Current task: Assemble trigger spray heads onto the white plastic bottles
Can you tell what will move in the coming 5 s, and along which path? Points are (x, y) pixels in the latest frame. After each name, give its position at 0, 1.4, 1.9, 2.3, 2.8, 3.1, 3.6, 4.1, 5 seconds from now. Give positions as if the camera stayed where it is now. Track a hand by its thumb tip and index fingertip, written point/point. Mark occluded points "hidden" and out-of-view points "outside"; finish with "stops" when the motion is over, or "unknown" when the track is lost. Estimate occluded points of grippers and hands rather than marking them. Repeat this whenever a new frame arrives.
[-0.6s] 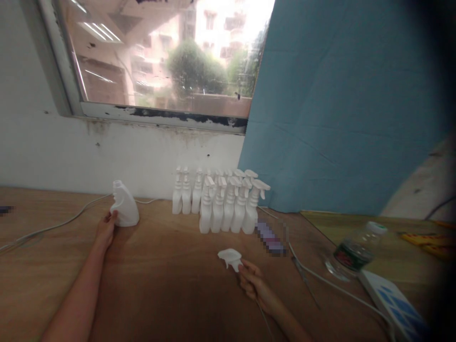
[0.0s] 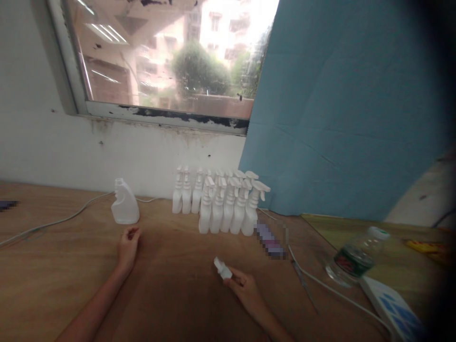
white trigger spray head: (223, 269) (213, 281) (213, 272) (214, 275) (214, 275) (214, 274) (201, 258) (195, 254) (188, 263)
thin white dip tube: hidden hidden hidden hidden hidden hidden hidden (301, 312) (249, 280)
thin metal pry tool: (305, 287) (305, 287) (305, 287) (305, 287) (305, 287) (305, 287) (305, 287) (295, 268) (276, 285)
left hand: (141, 229)/(138, 229) (212, 273)/(215, 265) (210, 267)/(210, 250) (217, 278)/(218, 261) (216, 276)/(218, 260) (217, 274)/(217, 258) (200, 254)/(198, 246) (194, 249)/(196, 246) (196, 249)/(192, 252)
right hand: (223, 278)/(219, 266) (217, 300)/(213, 275) (216, 288)/(214, 287) (213, 298)/(218, 304) (213, 297)/(219, 305) (217, 294)/(219, 301) (265, 257)/(263, 260) (296, 271)/(299, 273) (276, 256)/(274, 275)

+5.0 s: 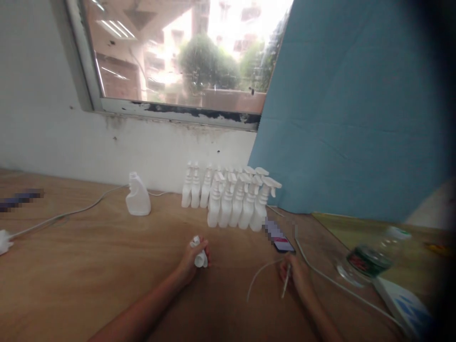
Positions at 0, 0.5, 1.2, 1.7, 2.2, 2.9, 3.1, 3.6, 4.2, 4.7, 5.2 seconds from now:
white trigger spray head: (199, 253) (200, 251) (202, 249) (203, 250) (207, 254) (207, 257) (209, 261) (205, 256) (207, 255) (207, 256) (208, 260)
thin white dip tube: (261, 271) (252, 278) (295, 297) stops
thin metal pry tool: (286, 279) (265, 263) (297, 272) (236, 264) (236, 278) (235, 282) (239, 284) (232, 282) (232, 285) (233, 284) (237, 284)
left hand: (208, 241)/(203, 244) (207, 240)/(202, 242) (207, 238)/(202, 241) (208, 239)/(203, 242) (212, 243)/(207, 246) (214, 249)/(208, 249) (217, 259)/(213, 255) (213, 251)/(209, 249) (213, 248)/(209, 248) (214, 249)/(209, 249) (214, 257)/(212, 253)
right hand: (287, 252)/(284, 270) (261, 258)/(260, 259) (287, 268)/(282, 262) (245, 258)/(234, 262) (232, 281)/(226, 271) (232, 285)/(224, 276) (235, 286)/(228, 284) (230, 284)/(222, 277) (230, 289)/(223, 278) (230, 288)/(222, 276) (234, 286)/(227, 284)

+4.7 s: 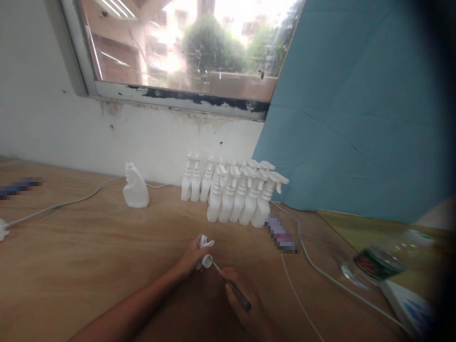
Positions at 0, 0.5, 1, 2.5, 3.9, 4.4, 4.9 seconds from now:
thin metal pry tool: (232, 285) (236, 285) (235, 278) (231, 300) (228, 301) (225, 301) (248, 286)
right hand: (228, 287)/(220, 275) (233, 285)/(225, 283) (234, 274)/(226, 275) (218, 292)/(208, 289) (219, 295)/(210, 274) (217, 290)/(208, 271) (240, 274)/(231, 260)

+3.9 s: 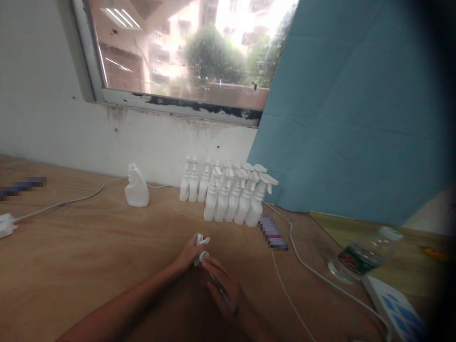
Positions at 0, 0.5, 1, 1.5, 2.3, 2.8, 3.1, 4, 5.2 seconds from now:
white trigger spray head: hidden (201, 247) (202, 241) (211, 256) stops
thin metal pry tool: (219, 287) (217, 288) (238, 275) (274, 274) (269, 265) (272, 268) (272, 262) (272, 242) hidden
white plastic bottle: (210, 204) (210, 204) (210, 204) (210, 204) (211, 204) (200, 219) (214, 247) (198, 285) (165, 192)
white trigger spray head: (216, 172) (216, 172) (216, 172) (216, 172) (217, 172) (203, 180) (264, 215) (262, 222) hidden
right hand: (212, 282)/(204, 264) (210, 279)/(203, 262) (231, 265)/(224, 253) (262, 258)/(254, 256) (257, 253)/(253, 261) (262, 253)/(254, 247) (250, 229)/(244, 220) (256, 244)/(247, 219) unknown

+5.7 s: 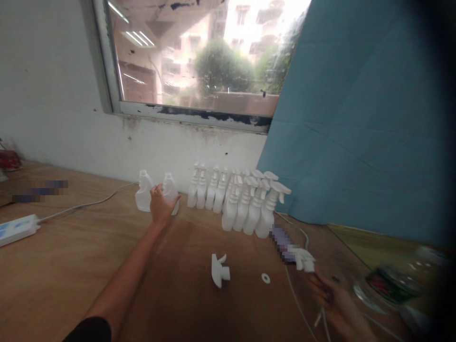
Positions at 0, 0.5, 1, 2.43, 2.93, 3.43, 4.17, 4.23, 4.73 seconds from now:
white trigger spray head: (219, 271) (221, 270) (218, 258) stops
thin metal pry tool: (323, 308) (324, 311) (319, 314) hidden (311, 280) (304, 257) (236, 288) (237, 291) (240, 295)
white trigger spray head: (302, 258) (297, 259) (292, 258) (233, 340) (203, 275) (195, 263) (201, 269) (202, 271) (203, 277)
thin white dip tube: (325, 321) (323, 325) (321, 335) hidden outside outside (321, 317) stops
left hand: (180, 195)/(163, 184) (221, 290)/(223, 281) (216, 272)/(217, 270) outside/(232, 327) (207, 266)/(211, 269) (196, 245)/(199, 264) (206, 252)/(205, 267) (207, 254)/(206, 267) (211, 263)/(211, 274)
right hand: (309, 269)/(321, 278) (307, 267)/(319, 282) (300, 265)/(311, 281) unknown

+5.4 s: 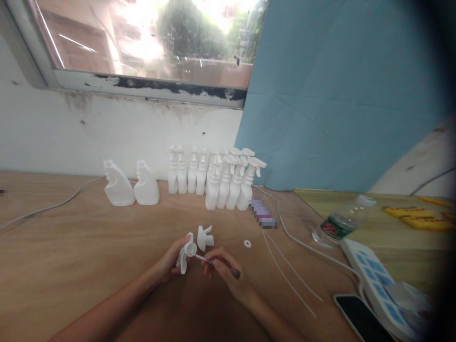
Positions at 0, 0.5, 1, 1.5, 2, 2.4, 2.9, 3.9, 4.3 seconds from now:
thin metal pry tool: (217, 265) (216, 279) (259, 248) (274, 243) (272, 241) (269, 242) (271, 243) (274, 231) (247, 207)
white trigger spray head: (187, 252) (190, 249) (185, 241) (188, 246) (189, 246) (190, 248) (190, 249) (190, 249) hidden
white bottle with spray head: (212, 188) (212, 188) (212, 188) (212, 188) (212, 188) (212, 188) (214, 188) (205, 203) (203, 238)
left hand: (190, 235)/(191, 257) (190, 238)/(196, 249) (189, 235)/(186, 232) (189, 237)/(188, 233) (193, 242)/(192, 244) (193, 238)/(194, 239) (221, 184)/(210, 175) (210, 195)/(210, 183) (217, 228)/(218, 211)
right hand: (215, 261)/(208, 261) (210, 274)/(199, 259) (252, 241)/(244, 234) (263, 233)/(256, 236) (260, 232)/(256, 247) (257, 234)/(253, 247) (261, 234)/(255, 247) (264, 221)/(253, 217) (221, 200)/(223, 197)

